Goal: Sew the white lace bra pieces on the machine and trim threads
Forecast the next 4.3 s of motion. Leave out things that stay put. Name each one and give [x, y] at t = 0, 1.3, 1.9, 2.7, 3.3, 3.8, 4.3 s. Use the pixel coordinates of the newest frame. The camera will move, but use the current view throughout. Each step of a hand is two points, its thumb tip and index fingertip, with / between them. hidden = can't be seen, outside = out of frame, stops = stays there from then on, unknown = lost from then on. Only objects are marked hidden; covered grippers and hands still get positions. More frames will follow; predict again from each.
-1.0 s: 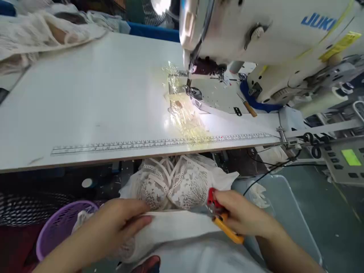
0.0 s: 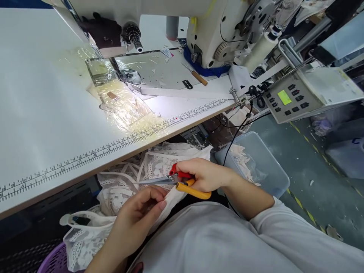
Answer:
orange and red scissors: [178, 180] [173, 176] [173, 179] [186, 197] [183, 199] [181, 198] [190, 179]
white lace bra: [122, 220] [121, 227] [111, 236] [118, 228] [117, 230] [120, 226] [119, 225]
left hand: [166, 201]/[163, 207] [167, 196]/[165, 202] [158, 196]/[157, 200] [154, 192]/[153, 200] [153, 192]/[149, 201] [155, 190]/[149, 199] [152, 190]/[153, 197]
right hand: [180, 191]/[186, 183] [179, 190]/[184, 180] [163, 197]/[175, 184] [185, 224]/[192, 205] [181, 229]/[189, 208] [181, 222]/[186, 205] [182, 200]/[193, 186]

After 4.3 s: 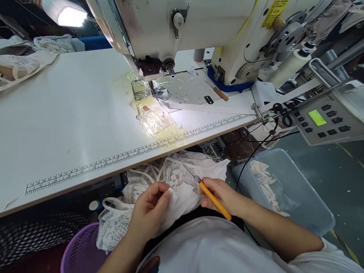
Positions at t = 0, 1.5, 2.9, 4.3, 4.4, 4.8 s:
orange and red scissors: [205, 188] [215, 176] [195, 190] [198, 198] stops
white lace bra: [142, 216] [161, 210] [140, 222] [152, 218] [151, 218] [147, 220]
left hand: [170, 191]/[170, 198] [158, 221]/[166, 219] [167, 201]/[165, 183] [168, 195]/[165, 206] stops
right hand: [195, 207]/[207, 196] [201, 184]/[202, 175] [179, 205]/[183, 193] [194, 221]/[205, 197] [193, 221]/[206, 197] [190, 215]/[205, 200]

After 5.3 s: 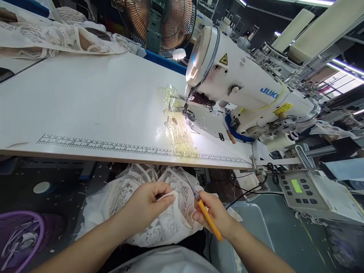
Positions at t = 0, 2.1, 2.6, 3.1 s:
orange and red scissors: [201, 205] hidden hidden [190, 153]
white lace bra: [151, 215] [144, 205] stops
white lace bra: [68, 39] [68, 39] [23, 9] [105, 107]
left hand: [175, 196]/[168, 207] [55, 103]/[56, 97] [80, 40]/[80, 32] [135, 124]/[145, 124]

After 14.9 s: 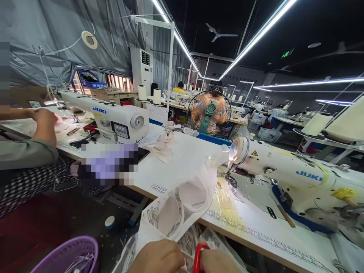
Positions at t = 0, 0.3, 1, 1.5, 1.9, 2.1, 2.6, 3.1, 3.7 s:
orange and red scissors: hidden hidden outside [203, 262] [209, 254] [209, 257] [211, 250] [211, 247] [209, 243]
white lace bra: [181, 209] [184, 213] [193, 225] [205, 219] [210, 216] [211, 216] [216, 219] stops

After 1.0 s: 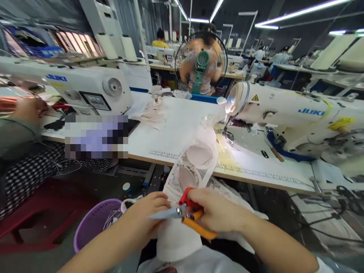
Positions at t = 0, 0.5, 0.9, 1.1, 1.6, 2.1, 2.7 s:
orange and red scissors: [185, 212] [202, 199] [207, 193] [207, 194] [209, 189] [208, 187] [206, 185]
white lace bra: [191, 174] [202, 169] [207, 166] [207, 166] [211, 167] stops
left hand: [168, 216]/[173, 223] [200, 207]/[200, 213] [199, 205]/[197, 203] [200, 205]/[197, 205] [206, 201]/[197, 202] [214, 197]/[205, 195] [210, 197]/[206, 196]
right hand: [196, 219]/[191, 216] [207, 209]/[211, 203] [213, 203]/[220, 196] [217, 204]/[222, 198] [218, 203]/[222, 194] [216, 196]/[225, 191] [216, 198]/[223, 192]

